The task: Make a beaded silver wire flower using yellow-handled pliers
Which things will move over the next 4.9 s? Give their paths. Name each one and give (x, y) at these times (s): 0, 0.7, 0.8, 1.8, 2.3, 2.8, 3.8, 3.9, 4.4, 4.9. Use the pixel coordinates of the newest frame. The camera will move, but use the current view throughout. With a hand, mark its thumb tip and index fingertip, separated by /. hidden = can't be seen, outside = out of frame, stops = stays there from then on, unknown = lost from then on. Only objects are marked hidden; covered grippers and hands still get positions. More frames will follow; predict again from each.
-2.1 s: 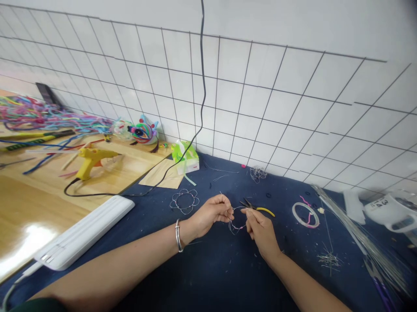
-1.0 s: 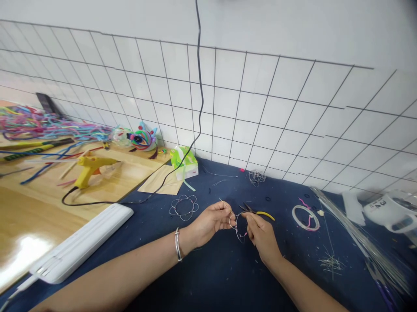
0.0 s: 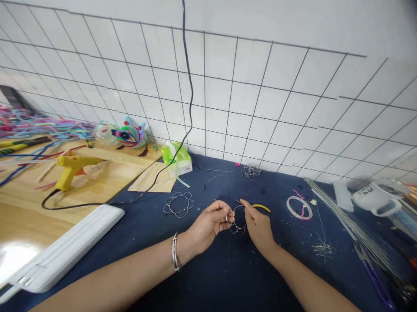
beaded silver wire flower: (238, 220) (240, 220) (240, 220) (233, 216) (232, 226) (236, 224) (230, 223) (230, 223) (223, 216) (224, 207)
left hand: (229, 211)/(229, 212) (230, 210)/(231, 213) (231, 210)/(231, 213) (225, 203)/(228, 207) (229, 208)/(231, 213) (235, 217)/(236, 214) (230, 211)/(231, 213) (230, 210)/(231, 212) (227, 205)/(228, 207) (227, 198)/(229, 201)
right hand: (248, 212)/(242, 200) (249, 212)/(242, 201) (249, 212)/(242, 201) (240, 217)/(239, 203) (238, 219)/(236, 221) (241, 216)/(240, 220) (239, 219)/(236, 222) (240, 217)/(235, 219) (254, 216)/(254, 205) (254, 210)/(253, 207)

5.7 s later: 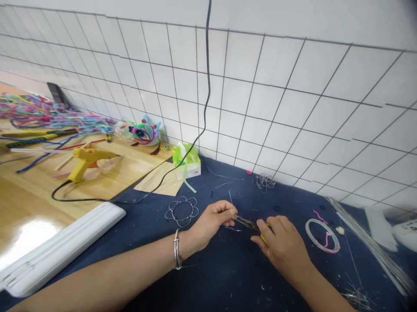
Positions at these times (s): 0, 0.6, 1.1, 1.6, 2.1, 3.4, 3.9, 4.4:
beaded silver wire flower: (231, 222) (233, 227) (235, 233) (235, 231) (231, 230) (231, 233) stops
right hand: (257, 237)/(258, 223) (259, 237)/(259, 222) (251, 235)/(248, 227) (252, 236)/(247, 230) (253, 237)/(251, 227) (256, 238)/(257, 227) stops

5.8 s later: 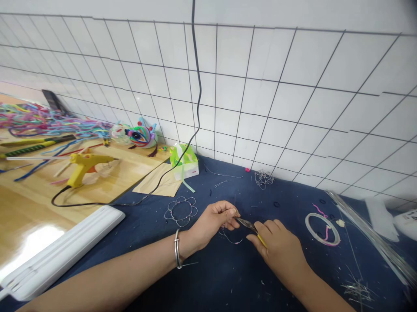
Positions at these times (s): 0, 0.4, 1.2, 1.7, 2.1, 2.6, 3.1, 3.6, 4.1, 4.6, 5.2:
left hand: (237, 210)/(239, 215) (238, 219)/(242, 211) (238, 218)/(238, 215) (234, 216)/(235, 219) (235, 215)/(236, 219) (235, 217)/(235, 220) (234, 218)/(236, 220) (235, 216)/(236, 219) (233, 216)/(235, 221) (232, 217)/(234, 223) (234, 216)/(237, 220)

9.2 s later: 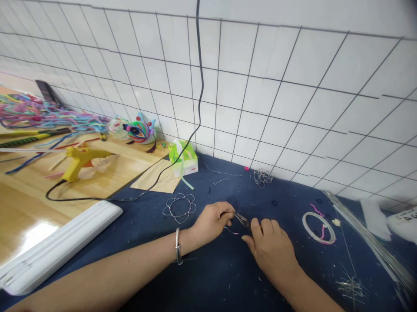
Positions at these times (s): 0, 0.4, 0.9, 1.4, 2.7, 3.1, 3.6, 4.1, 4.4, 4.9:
right hand: (247, 236)/(253, 221) (248, 234)/(253, 225) (248, 235)/(251, 235) (249, 233)/(250, 238) (248, 235)/(250, 238) (247, 236)/(250, 235) (247, 236)/(250, 231) (246, 238)/(250, 234) (246, 239)/(250, 235) (247, 237)/(250, 238)

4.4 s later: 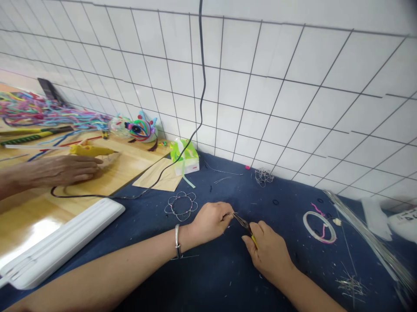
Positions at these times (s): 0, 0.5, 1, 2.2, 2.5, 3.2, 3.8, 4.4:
left hand: (231, 214)/(233, 219) (231, 214)/(232, 221) (231, 214)/(234, 218) (237, 215)/(237, 217) (237, 215)/(238, 217) (234, 213)/(236, 218) (234, 213)/(237, 218) (239, 220)/(239, 222)
right hand: (247, 237)/(251, 234) (248, 236)/(251, 236) (248, 236)/(250, 232) (249, 236)/(251, 225) stops

